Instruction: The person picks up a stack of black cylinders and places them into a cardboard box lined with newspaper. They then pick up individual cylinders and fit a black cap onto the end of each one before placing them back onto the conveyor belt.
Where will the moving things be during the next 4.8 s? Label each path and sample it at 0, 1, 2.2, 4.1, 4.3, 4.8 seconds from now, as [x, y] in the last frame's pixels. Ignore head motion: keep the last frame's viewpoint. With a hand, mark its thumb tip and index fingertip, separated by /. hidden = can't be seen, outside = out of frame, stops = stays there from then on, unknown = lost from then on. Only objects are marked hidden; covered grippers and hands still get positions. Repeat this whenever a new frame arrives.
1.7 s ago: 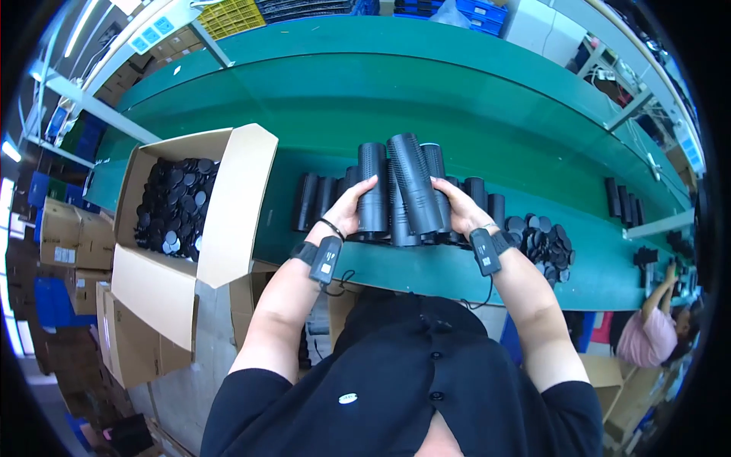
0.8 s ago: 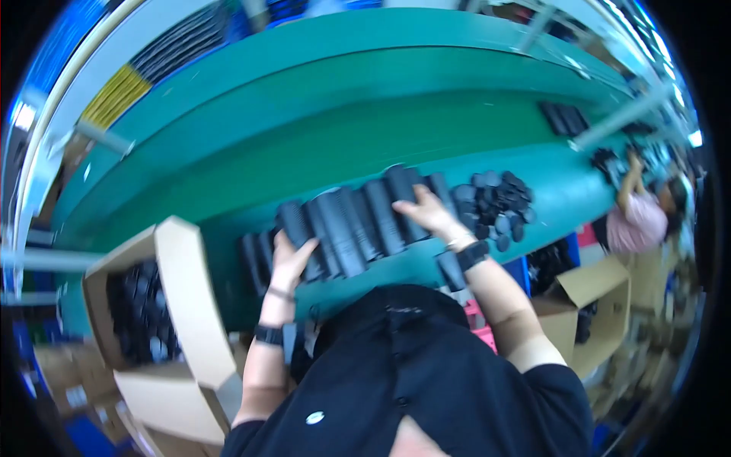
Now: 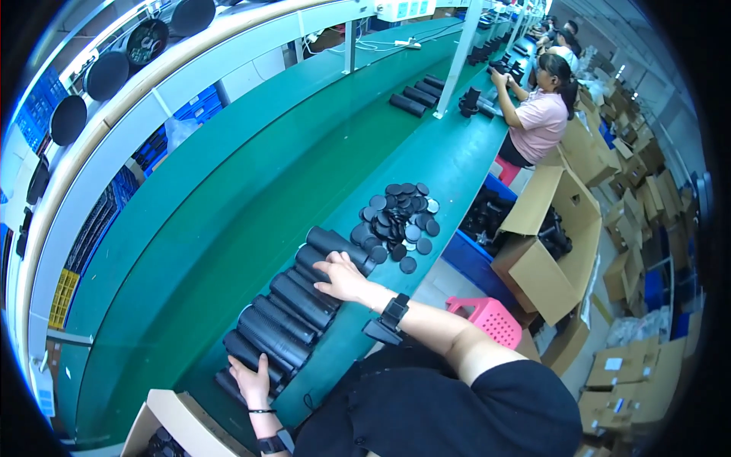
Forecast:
bunch of black cylinders: [280, 318] [326, 289] stops
left hand: [263, 359]/[226, 357] [452, 272]/[444, 251] [528, 330]/[529, 318] [521, 347]/[515, 340] [515, 333]/[505, 335] [509, 328]/[497, 329]
right hand: [318, 287]/[316, 264] [487, 271]/[483, 269] [506, 427]/[510, 424] [562, 335]/[559, 331] [553, 319]/[551, 316] [545, 304]/[546, 298]

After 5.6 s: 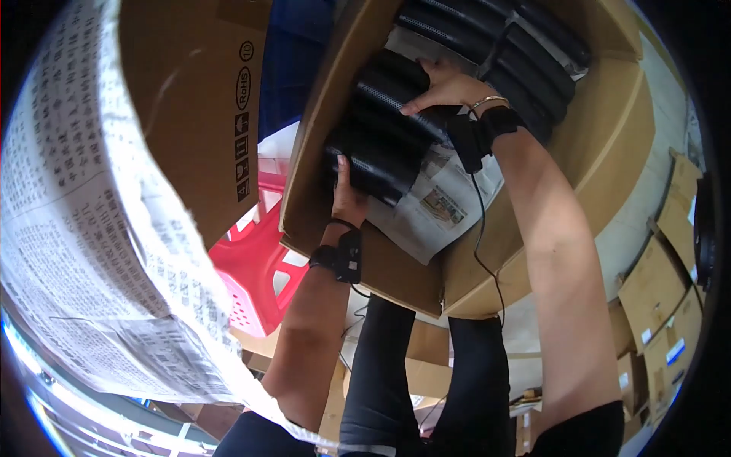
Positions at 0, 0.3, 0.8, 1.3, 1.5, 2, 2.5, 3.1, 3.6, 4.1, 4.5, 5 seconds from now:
bunch of black cylinders: [383, 126] [389, 133] [393, 133] [392, 136] [400, 148] [465, 296] outside outside [223, 447] [171, 402] [114, 372] [81, 347]
left hand: [348, 157]/[354, 155] [358, 153]/[361, 148] [345, 159]/[364, 142] [351, 149]/[365, 132] [352, 163]/[367, 145] [396, 293]/[415, 273] [363, 448]/[386, 427] [244, 456]/[254, 447] [230, 442]/[231, 434] [180, 403]/[180, 390] [120, 374]/[118, 363] [82, 343]/[82, 335]
right hand: [411, 113]/[428, 60] [409, 121]/[411, 85] [420, 130]/[405, 100] [432, 121]/[412, 104] [437, 145]/[415, 116] [510, 337]/[491, 257] outside outside [213, 454]/[212, 427] [158, 401]/[163, 382] [105, 367]/[106, 345] [73, 346]/[75, 322]

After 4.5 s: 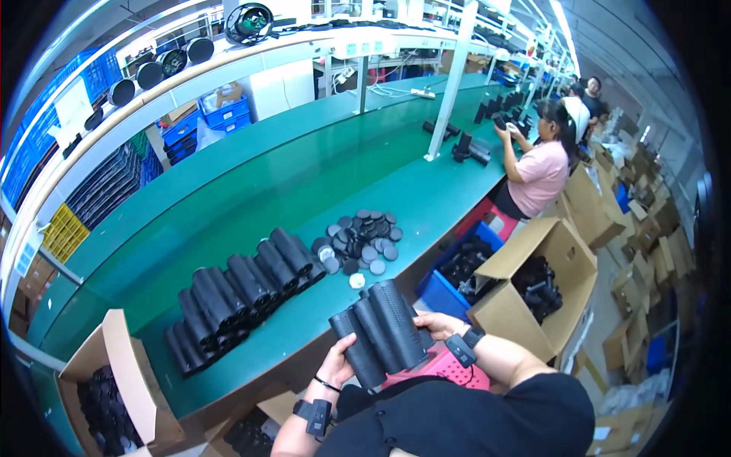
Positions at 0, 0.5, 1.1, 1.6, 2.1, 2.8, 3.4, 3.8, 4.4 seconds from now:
bunch of black cylinders: [380, 331] [407, 268] [430, 190] [422, 177] [418, 184] [424, 175] hidden hidden hidden
left hand: [352, 336]/[366, 330] [386, 261]/[400, 266] [411, 190]/[417, 197] [404, 181]/[409, 188] [398, 193]/[396, 199] [407, 188]/[391, 183] [399, 185]/[387, 181] [394, 186]/[384, 181] [399, 191]/[384, 178]
right hand: [411, 322]/[394, 311] [440, 269]/[426, 266] [446, 191]/[433, 192] [433, 172]/[420, 177] [436, 177]/[424, 173] [438, 176]/[438, 163] [402, 179]/[395, 180] [394, 177]/[384, 178] [399, 187]/[387, 172]

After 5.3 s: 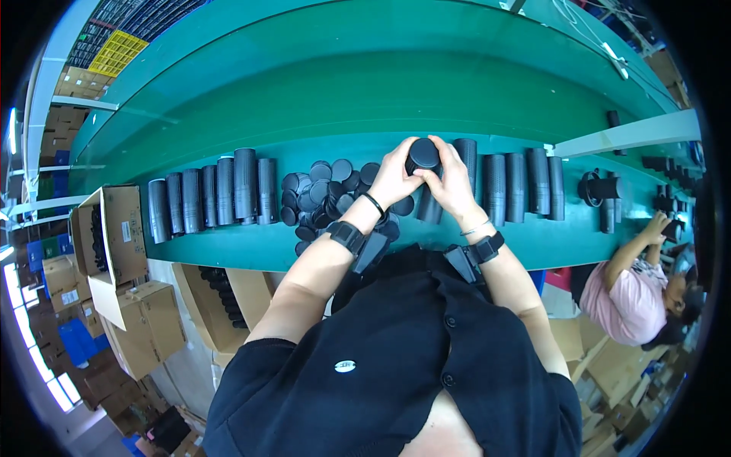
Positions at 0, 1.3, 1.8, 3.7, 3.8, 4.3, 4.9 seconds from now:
black cylinder with cap: [424, 158] [547, 94] [587, 108] stops
black cylinder with cap: [429, 206] [436, 186] [448, 164] [444, 160] [445, 162] [451, 152] [539, 97]
left hand: [426, 172]/[422, 142] [457, 172]/[429, 136] [448, 191]/[452, 155] [443, 186]/[440, 146] [440, 184]/[438, 145] [437, 168]/[427, 128] [477, 186]/[455, 135]
right hand: [419, 172]/[432, 139] [537, 113]/[553, 101] [481, 139]/[474, 131] [443, 171]/[442, 142] [434, 180]/[444, 142] [437, 194]/[449, 145] [528, 125]/[546, 109]

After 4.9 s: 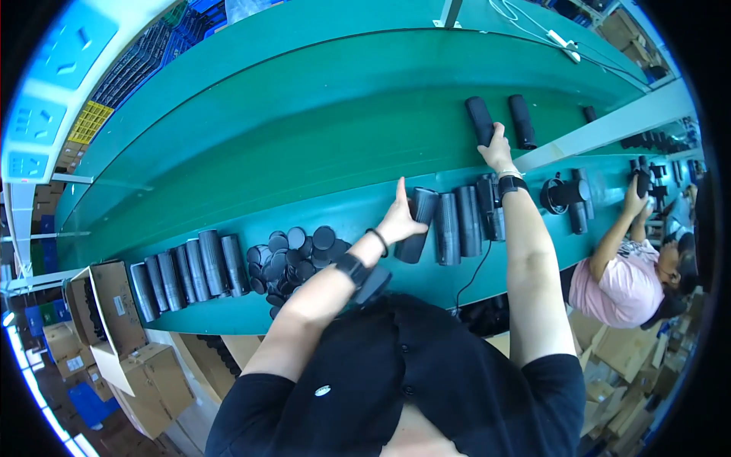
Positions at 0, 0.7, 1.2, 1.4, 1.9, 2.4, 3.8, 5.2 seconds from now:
black cylinder with cap: [480, 121] [504, 156] stops
black cylinder: [416, 225] [382, 230] [363, 238] [364, 225] stops
black cylinder with cap: [447, 228] [447, 228] [437, 224] [413, 230] [417, 243] [404, 248] [404, 219] [536, 135]
black cylinder with cap: [468, 221] [468, 221] [468, 221] [468, 221] [468, 221] [468, 221] [468, 221] [429, 232]
left hand: [429, 227]/[401, 179] [391, 226]/[373, 197] [370, 212]/[333, 185] [412, 238]/[395, 199] [422, 254]/[418, 217] [385, 233]/[401, 215] [389, 196]/[395, 181] [435, 255]/[435, 212]
right hand: [479, 145]/[496, 123] [450, 220]/[450, 212] [436, 245]/[455, 206] [422, 254]/[433, 216] [428, 240]/[420, 222] [418, 267]/[419, 223] [416, 226]/[417, 189] [445, 227]/[439, 211]

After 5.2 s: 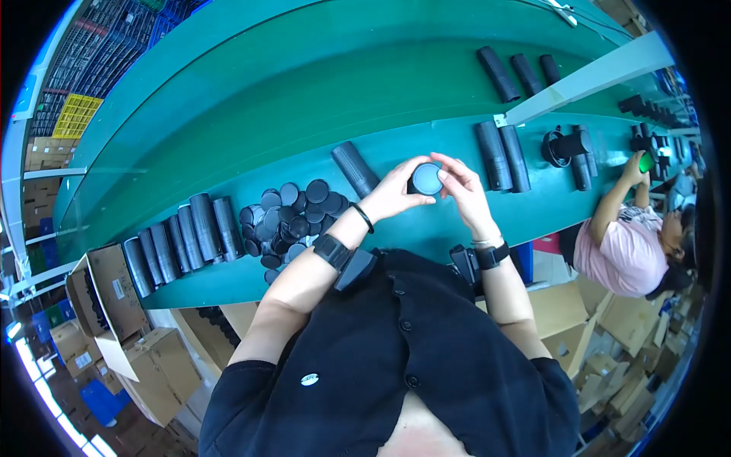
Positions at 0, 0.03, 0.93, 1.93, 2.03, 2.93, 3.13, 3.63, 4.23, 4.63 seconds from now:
left hand: [434, 204]/[431, 160] [435, 203]/[430, 159] [435, 184]/[431, 149] [434, 197]/[431, 161] [435, 194]/[431, 159] [435, 198]/[428, 152] [432, 191]/[429, 146] [425, 190]/[434, 149] [434, 196]/[436, 154] [429, 185]/[427, 155]
right hand: [443, 174]/[435, 158] [442, 173]/[434, 157] [438, 176]/[436, 152] [426, 193]/[439, 156] [425, 193]/[440, 157] [427, 216]/[433, 174] [431, 204]/[438, 164] [429, 186]/[437, 149] [442, 184]/[437, 156] [436, 180]/[434, 156]

